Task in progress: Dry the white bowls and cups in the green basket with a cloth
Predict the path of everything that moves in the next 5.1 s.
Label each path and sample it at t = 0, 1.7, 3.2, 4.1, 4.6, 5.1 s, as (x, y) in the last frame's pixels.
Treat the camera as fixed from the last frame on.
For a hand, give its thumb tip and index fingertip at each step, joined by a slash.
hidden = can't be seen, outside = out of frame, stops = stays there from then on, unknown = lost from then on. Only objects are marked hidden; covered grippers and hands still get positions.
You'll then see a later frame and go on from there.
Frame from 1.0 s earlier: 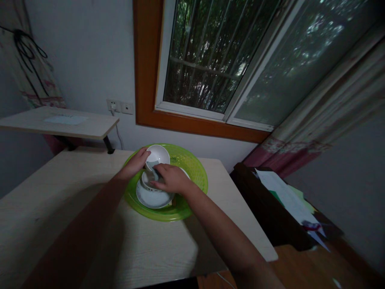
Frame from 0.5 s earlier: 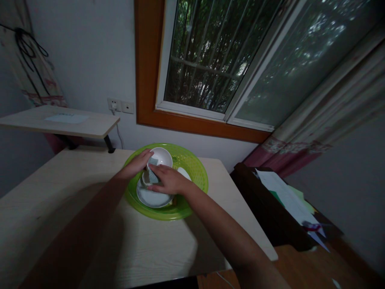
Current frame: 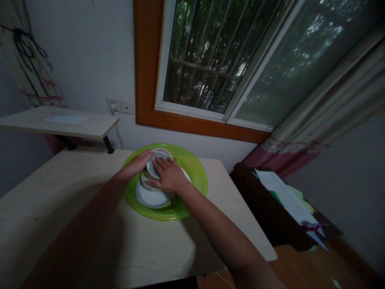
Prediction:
grey-blue cloth: (155, 166) (155, 169) (154, 168) (148, 174) (153, 167) (155, 168)
left hand: (154, 153)/(157, 153) (151, 152)/(154, 151) (150, 151)/(148, 151) stops
right hand: (148, 182)/(153, 161) (146, 181)/(159, 175) (159, 174)/(160, 174) (151, 188)/(150, 173) (158, 172)/(158, 171) (159, 171)/(159, 171)

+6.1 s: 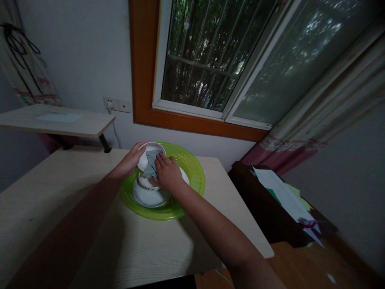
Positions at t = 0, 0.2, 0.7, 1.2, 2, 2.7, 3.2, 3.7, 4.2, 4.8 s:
grey-blue cloth: (152, 164) (148, 168) (145, 172) (150, 165) (151, 166) (146, 173) (143, 175) (152, 165) (146, 170) (149, 167)
right hand: (152, 177)/(155, 161) (150, 180)/(153, 168) (146, 185)/(148, 165) (146, 178)/(155, 162) (149, 181)/(155, 159) (147, 185)/(150, 169) (147, 190)/(143, 166) (159, 168)/(156, 162) (152, 183)/(148, 166) (155, 177)/(153, 163)

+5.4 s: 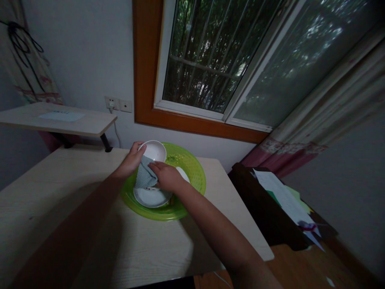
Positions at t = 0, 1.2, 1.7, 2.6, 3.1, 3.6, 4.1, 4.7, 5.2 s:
grey-blue cloth: (146, 173) (147, 168) (153, 160) (146, 167) (154, 158) (150, 163) (147, 168) (153, 160) (146, 169)
left hand: (146, 145)/(145, 145) (145, 144)/(144, 144) (146, 145)/(142, 144) (148, 146)/(150, 143) (149, 147)/(151, 144) (147, 148)/(146, 147) (150, 148)/(153, 146) stops
right hand: (155, 181)/(149, 166) (149, 177)/(147, 165) (157, 170)/(156, 169) (144, 183)/(145, 166) (156, 170)/(155, 161) (154, 172)/(152, 170) (141, 187)/(143, 165) (149, 176)/(155, 159) (150, 181)/(145, 167)

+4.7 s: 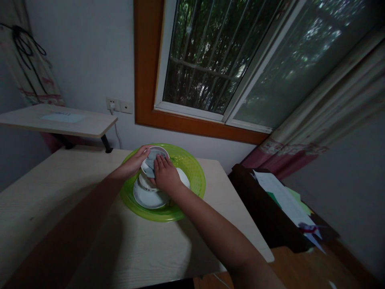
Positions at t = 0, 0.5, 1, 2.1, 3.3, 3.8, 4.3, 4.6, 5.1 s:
small white bowl: (155, 161) (155, 159) (153, 157) (156, 157) (152, 153) (150, 158) (154, 157) (150, 158) (154, 159)
grey-blue cloth: (153, 161) (146, 170) (147, 167) (147, 168) (152, 159) (151, 164) (148, 166) (152, 164) (147, 171)
left hand: (151, 150)/(154, 148) (149, 148)/(152, 146) (147, 147)/(150, 145) (149, 149)/(151, 144) (147, 146)/(145, 143) (145, 151)/(143, 147) (147, 155)/(147, 145) (147, 152)/(150, 147) (151, 151)/(152, 146)
right hand: (149, 177)/(155, 160) (149, 182)/(145, 168) (152, 177)/(150, 170) (151, 176)/(147, 168) (157, 168)/(155, 164) (157, 170)/(157, 169) (152, 174)/(151, 172) (157, 171)/(156, 171) (152, 178)/(146, 169)

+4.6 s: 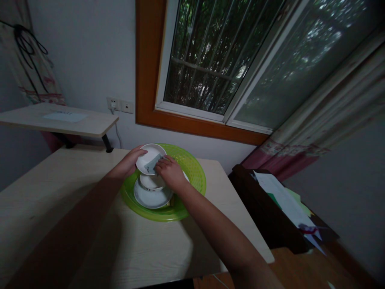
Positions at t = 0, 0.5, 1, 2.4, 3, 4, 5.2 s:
grey-blue cloth: (153, 164) (148, 170) (151, 163) (155, 158) (149, 168) (149, 170) (151, 166)
right hand: (158, 171)/(156, 171) (152, 178)/(147, 169) (152, 177)/(153, 165) (160, 168)/(158, 159) (148, 183)/(146, 166) (146, 186)/(148, 170) (142, 187)/(143, 168)

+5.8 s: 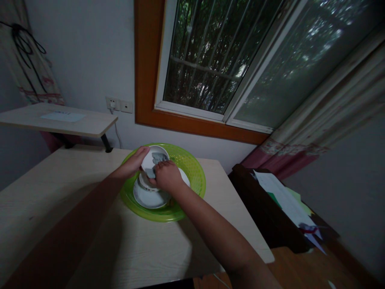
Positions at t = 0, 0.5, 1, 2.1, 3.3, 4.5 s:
grey-blue cloth: (155, 163) (149, 169) (153, 166) (154, 165) (150, 172) (150, 169)
left hand: (150, 148)/(152, 150) (149, 148)/(151, 151) (150, 149)/(152, 149) (150, 148)/(151, 150) (152, 150)/(155, 151) (145, 145)/(145, 146)
right hand: (148, 179)/(157, 170) (144, 188)/(143, 168) (152, 179)/(156, 160) (156, 179)/(156, 164) (151, 185)/(149, 160) (154, 179)/(152, 165)

